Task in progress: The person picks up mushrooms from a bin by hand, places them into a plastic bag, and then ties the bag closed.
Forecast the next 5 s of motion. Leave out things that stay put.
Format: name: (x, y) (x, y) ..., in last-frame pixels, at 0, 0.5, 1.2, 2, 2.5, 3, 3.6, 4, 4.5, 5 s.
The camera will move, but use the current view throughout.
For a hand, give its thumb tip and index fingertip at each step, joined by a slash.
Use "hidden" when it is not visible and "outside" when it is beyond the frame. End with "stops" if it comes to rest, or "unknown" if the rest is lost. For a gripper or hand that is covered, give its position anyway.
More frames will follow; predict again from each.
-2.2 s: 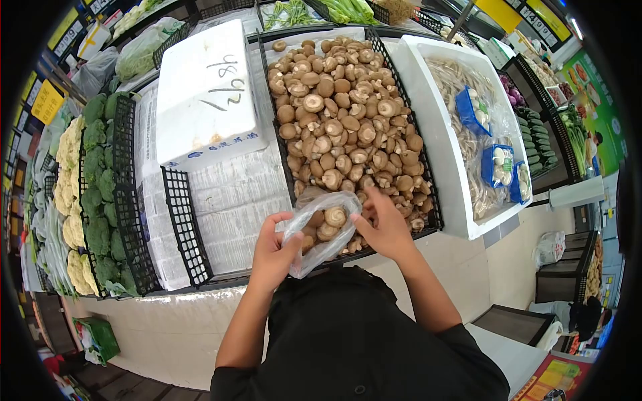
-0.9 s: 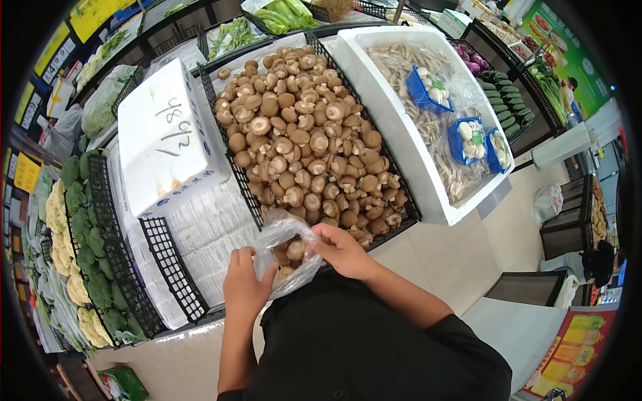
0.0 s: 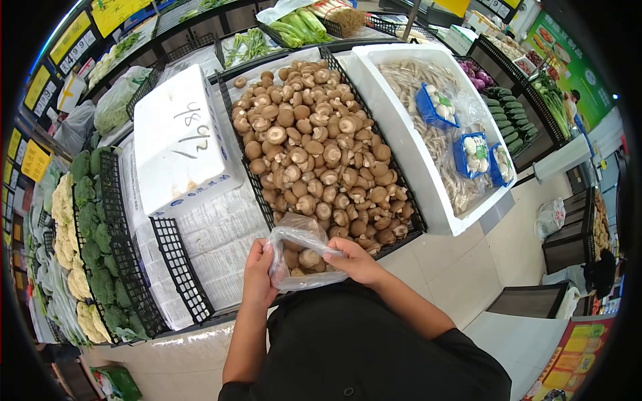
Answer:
clear plastic bag of mushrooms: (304, 255) (303, 257) (301, 255) (302, 256) (289, 253) (290, 246) (302, 244) (302, 243) (299, 241) (299, 248)
brown shiitake mushroom: hidden hidden (385, 198) (342, 223) (280, 248) (286, 244) hidden hidden hidden hidden
brown shiitake mushroom: hidden hidden hidden hidden hidden hidden hidden (348, 178) (327, 200) (301, 241)
left hand: (269, 244)/(274, 244) (264, 250)/(265, 255) (277, 275)/(270, 267) (275, 271)/(280, 276) (266, 267)/(273, 274) (265, 258)/(271, 269) (267, 261)/(272, 267) (280, 276)/(263, 255) (302, 282)/(306, 273) (313, 292)/(319, 286)
right hand: (324, 257)/(326, 259) (339, 239)/(338, 248) (382, 200)/(385, 181) (345, 235)/(345, 211) (283, 259)/(281, 239) (294, 253)/(288, 233) (359, 173)/(359, 163) (355, 189)/(346, 175) (337, 211)/(328, 189) (310, 251)/(306, 237)

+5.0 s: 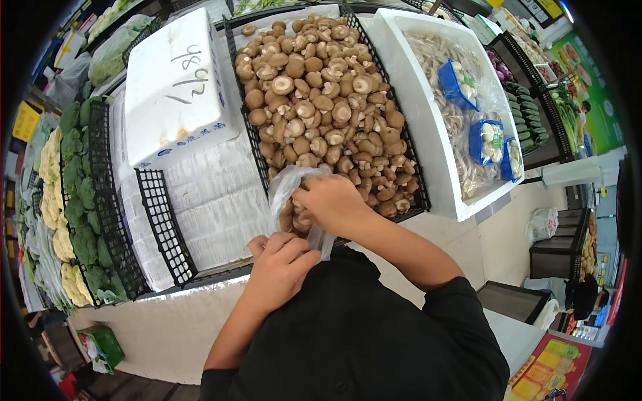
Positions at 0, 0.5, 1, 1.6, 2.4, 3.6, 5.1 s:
clear plastic bag of mushrooms: (298, 212) (311, 209) (320, 216) (320, 216) (320, 216) (291, 221) (288, 224)
brown shiitake mushroom with pale underside: hidden hidden (364, 160) (369, 168) (318, 195) hidden hidden
left hand: (308, 264)/(315, 258) (311, 263)/(313, 255) (226, 206)/(231, 203) (251, 211)/(250, 206) (308, 212)/(304, 201) (264, 233)/(266, 244) (259, 233)/(262, 243)
right hand: (308, 215)/(305, 200) (378, 142)/(378, 134) (366, 162)/(365, 151) (378, 158)/(364, 155) (328, 213)/(319, 179) (310, 235)/(306, 215) (289, 222)/(294, 208)

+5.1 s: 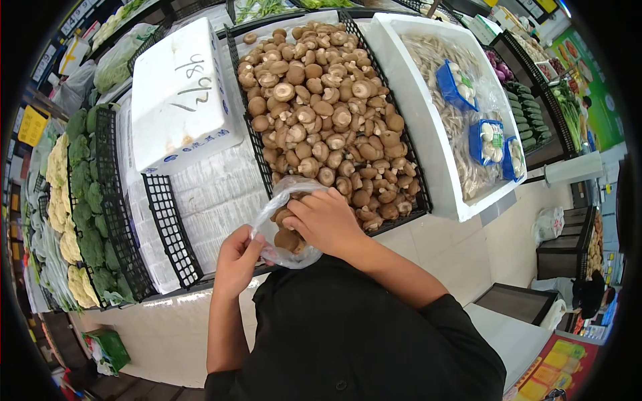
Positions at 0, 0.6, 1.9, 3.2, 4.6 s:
clear plastic bag of mushrooms: (289, 226) (285, 224) (272, 231) (320, 254) (304, 238)
left hand: (261, 234)/(265, 244) (248, 235)/(257, 246) (242, 260)/(247, 267) (271, 242)/(269, 240) (262, 243)/(266, 245)
right hand: (290, 224)/(295, 211) (374, 199)/(376, 185) (299, 212)/(299, 191) (352, 224)/(347, 204) (386, 148)/(393, 127)

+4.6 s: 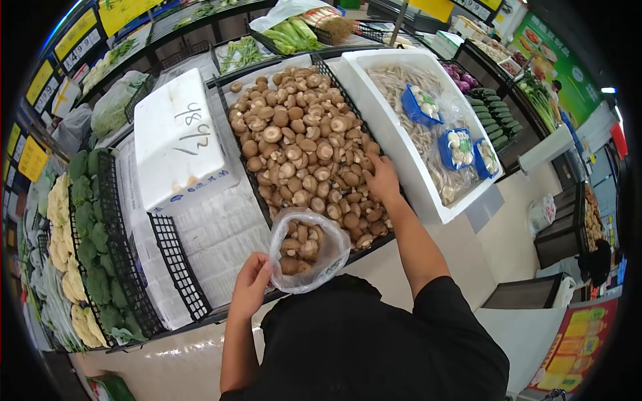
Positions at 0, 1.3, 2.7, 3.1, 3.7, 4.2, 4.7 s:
left hand: (269, 261)/(273, 265) (272, 260)/(271, 262) (259, 280)/(270, 285) (270, 280)/(277, 284) (261, 273)/(270, 279) (242, 274)/(251, 279) (237, 270)/(244, 275)
right hand: (366, 172)/(369, 153) (336, 242)/(332, 214) (386, 276)/(385, 280) (375, 285)/(366, 290) (400, 272)/(398, 273) (389, 289)/(389, 289) (340, 306)/(335, 301)

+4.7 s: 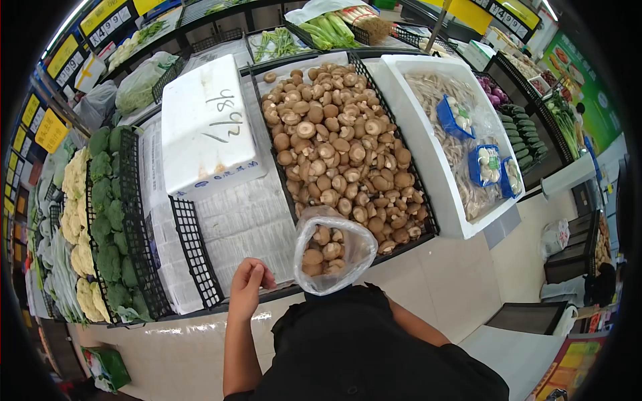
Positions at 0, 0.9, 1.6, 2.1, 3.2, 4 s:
clear plastic bag of mushrooms: (332, 251) (329, 241) (289, 357) outside (138, 353) (159, 365)
left hand: (259, 265)/(266, 270) (291, 254)/(290, 256) (283, 377)/(274, 382) outside (132, 372)/(119, 358) (161, 360)/(167, 355)
right hand: (354, 308)/(349, 302) (369, 227)/(364, 227) (303, 337)/(295, 335) outside (148, 358)/(145, 355) (157, 372)/(154, 365)

